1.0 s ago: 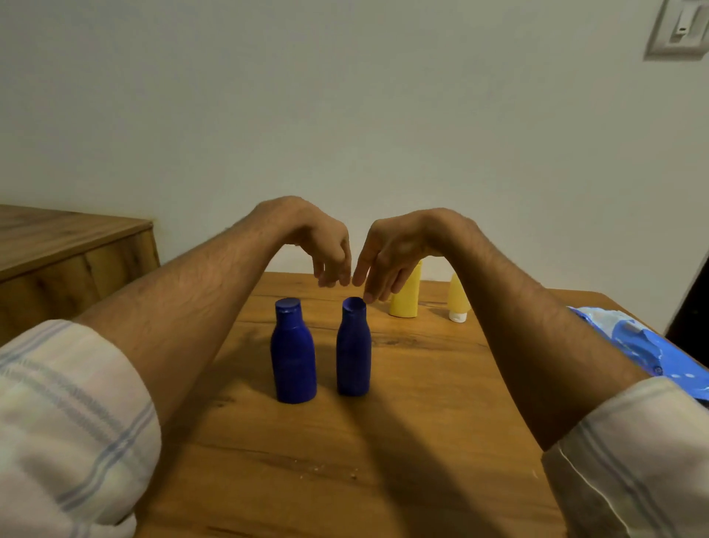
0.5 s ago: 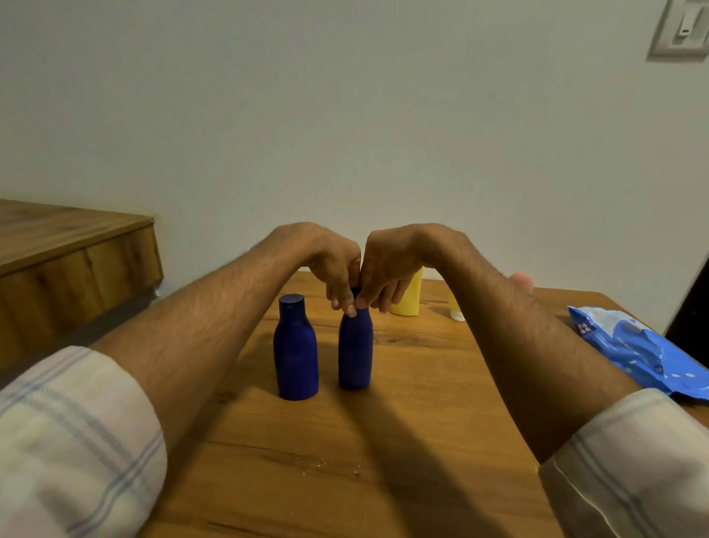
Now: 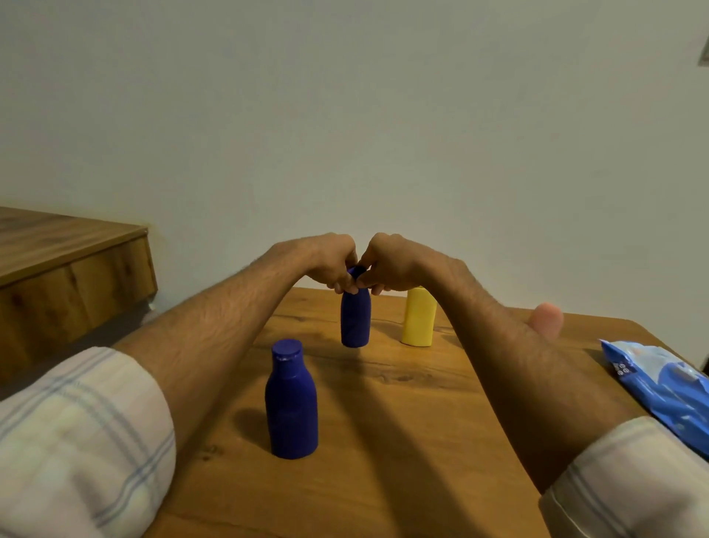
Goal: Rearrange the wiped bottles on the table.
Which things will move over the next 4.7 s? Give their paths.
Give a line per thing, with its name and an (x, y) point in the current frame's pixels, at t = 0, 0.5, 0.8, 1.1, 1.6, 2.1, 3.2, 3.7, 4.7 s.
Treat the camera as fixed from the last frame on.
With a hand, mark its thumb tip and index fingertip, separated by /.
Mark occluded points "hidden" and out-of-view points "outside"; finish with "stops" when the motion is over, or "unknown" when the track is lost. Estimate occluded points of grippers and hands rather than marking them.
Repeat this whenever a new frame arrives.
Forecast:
wide blue bottle: (290, 403) (290, 403) (290, 403) (290, 403) (290, 403) (290, 403) (290, 402) (284, 334) (274, 301)
left hand: (355, 286)/(355, 278) (347, 282)/(347, 275) (344, 286)/(346, 276) (344, 284)/(346, 272) (346, 282)/(347, 270) (341, 279)/(342, 251) (286, 377)/(290, 352) (278, 310)/(280, 289) (270, 284)/(271, 268)
right hand: (358, 280)/(359, 275) (352, 273)/(351, 271) (351, 277)/(350, 272) (351, 276)/(349, 269) (353, 274)/(351, 265) (352, 272)/(354, 255) (291, 373)/(295, 349) (283, 306)/(287, 294) (279, 277)/(277, 269)

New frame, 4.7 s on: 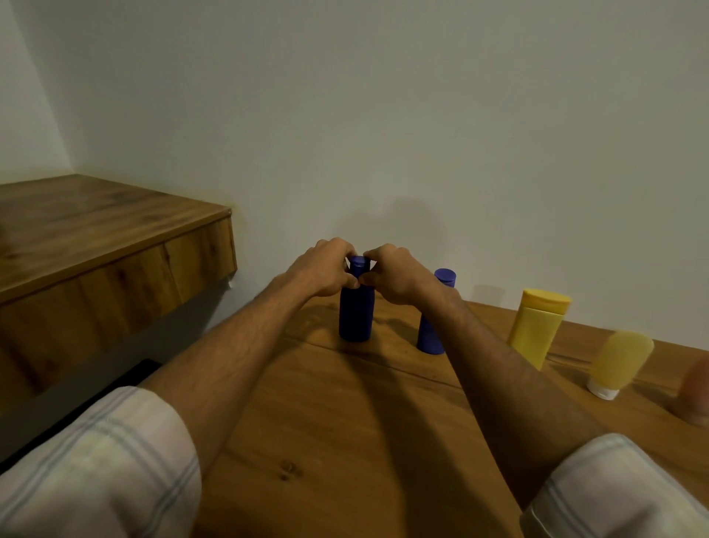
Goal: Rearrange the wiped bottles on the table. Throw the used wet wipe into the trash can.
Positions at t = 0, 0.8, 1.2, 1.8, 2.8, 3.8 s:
left hand: (355, 283)/(356, 264) (360, 280)/(353, 229) (423, 286)/(429, 260) outside outside outside
right hand: (366, 276)/(362, 266) (367, 273)/(372, 244) (423, 301)/(419, 292) outside outside outside

